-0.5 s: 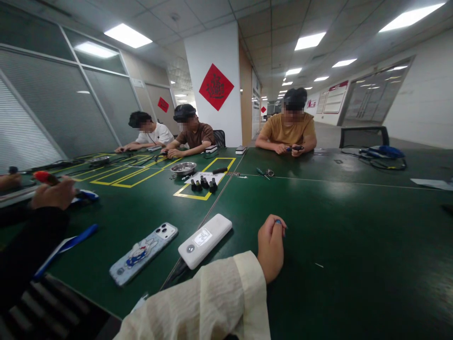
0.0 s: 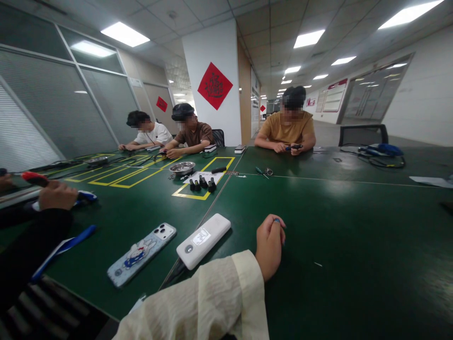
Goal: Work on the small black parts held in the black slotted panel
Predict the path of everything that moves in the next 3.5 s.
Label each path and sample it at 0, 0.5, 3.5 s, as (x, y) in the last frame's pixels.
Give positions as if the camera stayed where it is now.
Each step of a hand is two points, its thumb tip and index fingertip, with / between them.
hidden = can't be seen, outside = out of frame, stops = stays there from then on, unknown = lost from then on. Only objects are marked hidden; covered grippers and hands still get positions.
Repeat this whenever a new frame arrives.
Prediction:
small black latch part: hidden (349, 187) (250, 236)
left hand: (278, 222)/(285, 228) (286, 228)/(293, 237) (329, 299)/(328, 289)

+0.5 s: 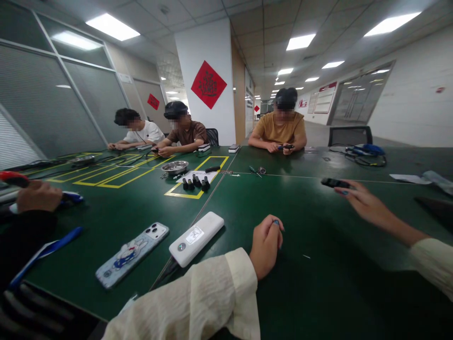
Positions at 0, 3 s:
small black latch part: (335, 184) (242, 233)
left hand: (276, 223)/(283, 232) (315, 288)/(314, 279)

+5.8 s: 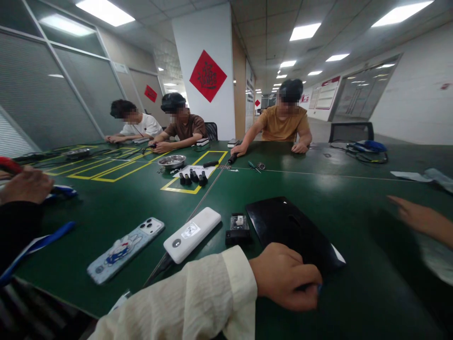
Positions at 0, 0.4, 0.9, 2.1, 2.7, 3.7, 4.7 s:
black slotted panel: (293, 231) (293, 231) (289, 233) (300, 239) stops
small black latch part: (239, 229) (239, 229) (239, 229) (288, 199) (298, 205) (291, 212) (294, 213)
left hand: (313, 290)/(315, 283) (310, 282)/(312, 279) (316, 299)/(316, 293) (319, 299)/(301, 296) (318, 300)/(302, 296) (318, 300)/(301, 298) (293, 238)/(302, 259)

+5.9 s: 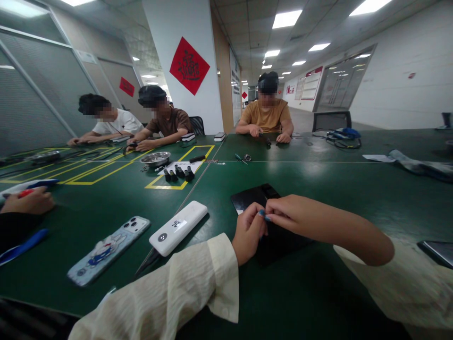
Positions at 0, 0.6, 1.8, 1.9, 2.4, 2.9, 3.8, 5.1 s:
black slotted panel: (273, 223) (273, 223) (278, 204) (276, 206) stops
left hand: (263, 210)/(265, 221) (256, 207)/(262, 218) (247, 198)/(248, 207) (251, 201)/(250, 207) (256, 206)/(253, 208) (255, 208)/(252, 208) (258, 210)/(254, 209) (257, 209)/(257, 212)
right hand: (268, 218)/(275, 225) (269, 186)/(277, 189) (292, 201)/(279, 196) (291, 205)/(277, 200) (289, 206)/(273, 201) (288, 206)/(276, 202) (287, 206)/(281, 200) (287, 207)/(283, 201)

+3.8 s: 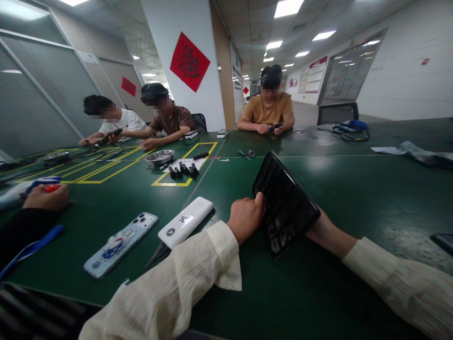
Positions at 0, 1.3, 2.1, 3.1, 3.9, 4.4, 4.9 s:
left hand: (264, 204)/(259, 203) (263, 203)/(263, 207) (264, 200)/(263, 208) (264, 203)/(263, 209) (264, 202)/(262, 211) (264, 203)/(262, 210) (265, 199)/(263, 214)

